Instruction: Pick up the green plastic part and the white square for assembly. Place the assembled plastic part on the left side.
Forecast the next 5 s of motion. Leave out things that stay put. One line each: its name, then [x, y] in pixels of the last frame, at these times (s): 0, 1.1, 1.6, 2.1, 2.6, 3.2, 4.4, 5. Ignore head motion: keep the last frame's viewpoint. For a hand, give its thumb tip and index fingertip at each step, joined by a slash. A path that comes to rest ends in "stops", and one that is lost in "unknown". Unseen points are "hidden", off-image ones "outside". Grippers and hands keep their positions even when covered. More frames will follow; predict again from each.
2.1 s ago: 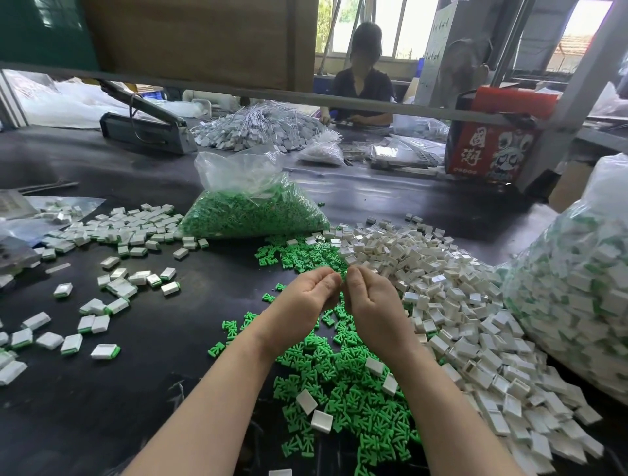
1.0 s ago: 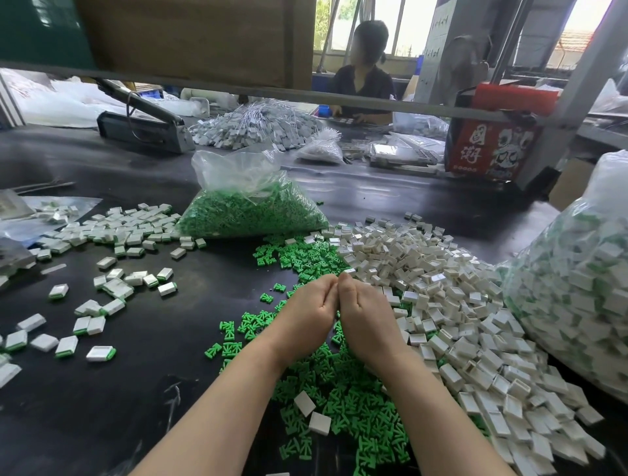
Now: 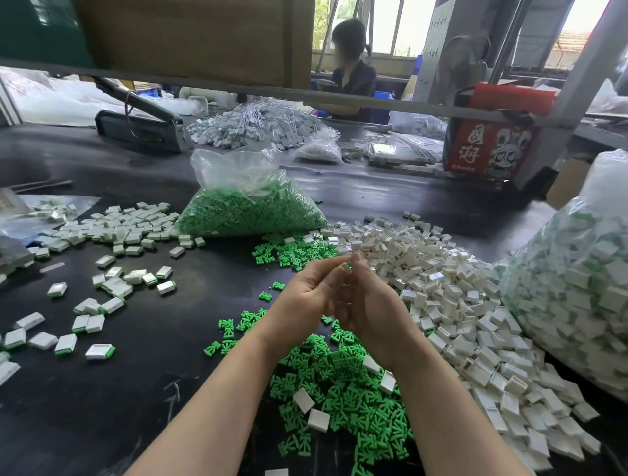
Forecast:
white square with green insert: [346, 266] hidden hidden [337, 271] [339, 263] [173, 279] [179, 283] [179, 283]
white square plastic shell: hidden hidden hidden hidden hidden [376, 280] [334, 274] [320, 256]
left hand: [345, 269]/[356, 258] [340, 281]/[353, 275] [339, 277]/[343, 277] [334, 271]/[344, 277] [335, 259]/[335, 257] [166, 285]/[164, 278] [344, 280]/[343, 273] [332, 261]/[325, 251]
right hand: [351, 253]/[319, 284] [336, 269]/[319, 272] [331, 272]/[319, 272] [339, 256]/[318, 288] [347, 262]/[333, 283] [371, 274]/[370, 282] [350, 289]/[344, 285] [346, 280]/[346, 275]

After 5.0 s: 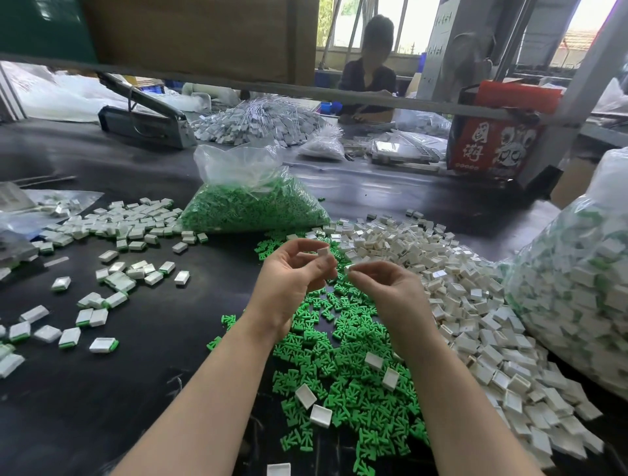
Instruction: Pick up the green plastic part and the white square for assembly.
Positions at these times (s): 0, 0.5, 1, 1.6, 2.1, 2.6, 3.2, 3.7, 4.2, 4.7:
white square plastic shell: [323, 252] [335, 254] [341, 255] [337, 256] [336, 255] [338, 254] [339, 264] hidden hidden hidden
green plastic clip: [348, 268] [347, 257] [352, 254] [347, 258] [347, 256] [349, 254] [345, 263] [345, 271] hidden hidden
left hand: [335, 257]/[328, 248] [334, 256]/[331, 252] [343, 262]/[337, 258] [338, 265]/[336, 258] [335, 262]/[337, 255] [339, 263]/[339, 256] [349, 265]/[346, 270] [338, 270]/[337, 289] [339, 280]/[343, 294] [341, 280]/[347, 294]
right hand: [349, 276]/[349, 272] [354, 262]/[353, 255] [358, 255]/[359, 252] [352, 255]/[356, 253] [351, 256]/[355, 255] [355, 254]/[359, 250] [350, 262]/[351, 258] [350, 266]/[353, 288] [348, 275]/[351, 301] [340, 269]/[341, 309]

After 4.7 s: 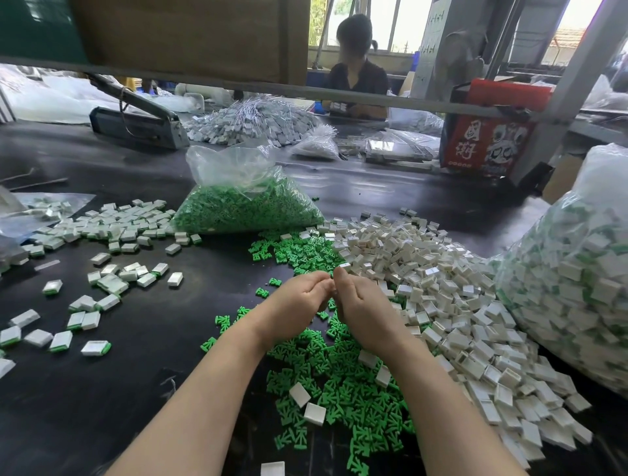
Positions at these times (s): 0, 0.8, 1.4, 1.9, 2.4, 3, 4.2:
left hand: [334, 278]/[341, 292] [335, 277]/[351, 283] [332, 275]/[339, 285] [333, 275]/[341, 288] [341, 273]/[354, 285] [337, 276]/[352, 288] [336, 271]/[336, 281]
right hand: [333, 267]/[334, 307] [331, 269]/[334, 307] [343, 266]/[346, 292] [337, 264]/[339, 294] [335, 263]/[326, 296] [340, 270]/[334, 302] [358, 240]/[349, 291]

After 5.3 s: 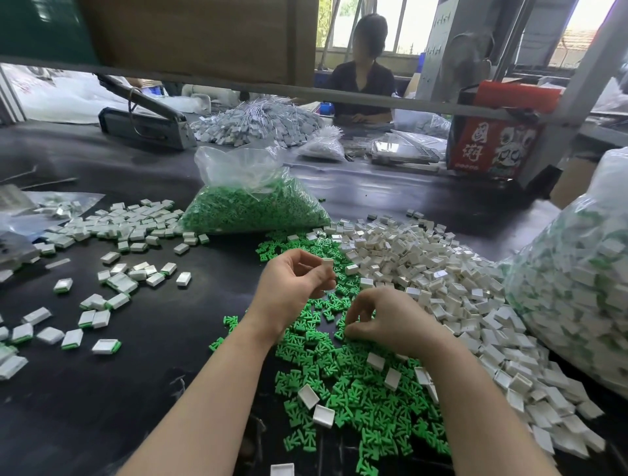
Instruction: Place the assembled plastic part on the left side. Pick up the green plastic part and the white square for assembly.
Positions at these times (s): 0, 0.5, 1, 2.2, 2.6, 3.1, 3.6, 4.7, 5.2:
white square plastic shell: [327, 262] [340, 266] [344, 260] [342, 261] [343, 262] [345, 264] [340, 267] [345, 277] [349, 277]
green plastic clip: [348, 335] [351, 264] [352, 258] [349, 260] [350, 260] [350, 257] [344, 265] [350, 273] [353, 272]
left hand: [332, 265]/[326, 266] [337, 262]/[336, 259] [346, 262]/[347, 259] [345, 266]/[338, 262] [340, 259]/[338, 261] [343, 275]/[340, 260] [346, 265]/[348, 290] [342, 272]/[345, 301] [347, 272]/[349, 298]
right hand: [341, 331]/[346, 325] [358, 267]/[354, 259] [354, 265]/[354, 261] [356, 256]/[356, 251] [354, 258]/[355, 252] [354, 257]/[355, 251] [347, 263]/[347, 258] [355, 266]/[354, 290] [357, 261]/[351, 288]

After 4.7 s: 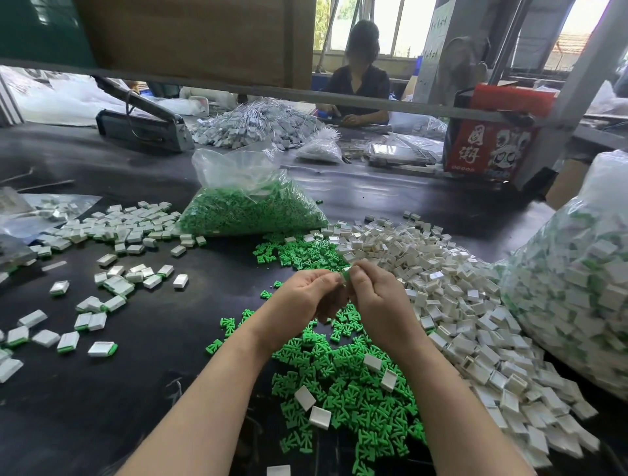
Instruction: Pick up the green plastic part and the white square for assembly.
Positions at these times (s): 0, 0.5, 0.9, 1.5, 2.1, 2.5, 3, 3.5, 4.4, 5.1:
right hand: [352, 267]/[351, 291] [353, 262]/[348, 289] [350, 262]/[346, 287] [346, 274]/[345, 299] [342, 275]/[338, 300] [345, 275]/[342, 305] [345, 280]/[346, 311] [347, 280]/[346, 311] [357, 266]/[353, 299] [352, 263]/[349, 297]

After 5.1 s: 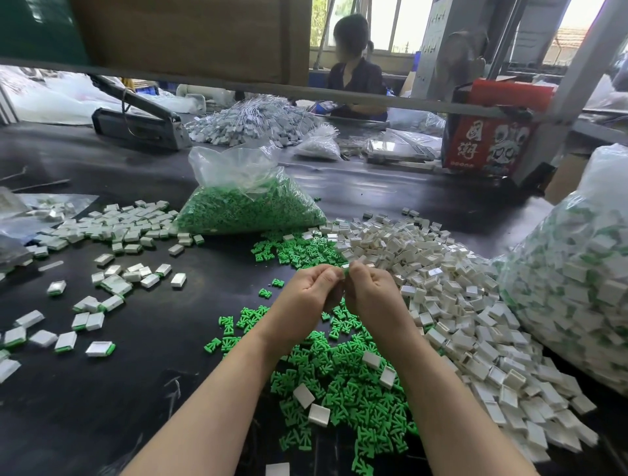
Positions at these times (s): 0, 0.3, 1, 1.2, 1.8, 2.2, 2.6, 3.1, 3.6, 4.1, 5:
left hand: [342, 269]/[343, 294] [342, 269]/[344, 292] [331, 268]/[326, 286] [334, 268]/[330, 285] [336, 275]/[330, 297] [342, 279]/[339, 303] [343, 276]/[343, 304] [346, 277]/[346, 305] [342, 268]/[340, 296] [337, 266]/[348, 288] [340, 277]/[333, 300]
right hand: [351, 260]/[347, 294] [351, 260]/[345, 297] [351, 260]/[356, 292] [347, 260]/[353, 293] [345, 266]/[347, 301] [334, 269]/[338, 313] [340, 273]/[337, 311] [341, 275]/[344, 313] [364, 258]/[347, 292] [339, 271]/[324, 269] [342, 269]/[345, 296]

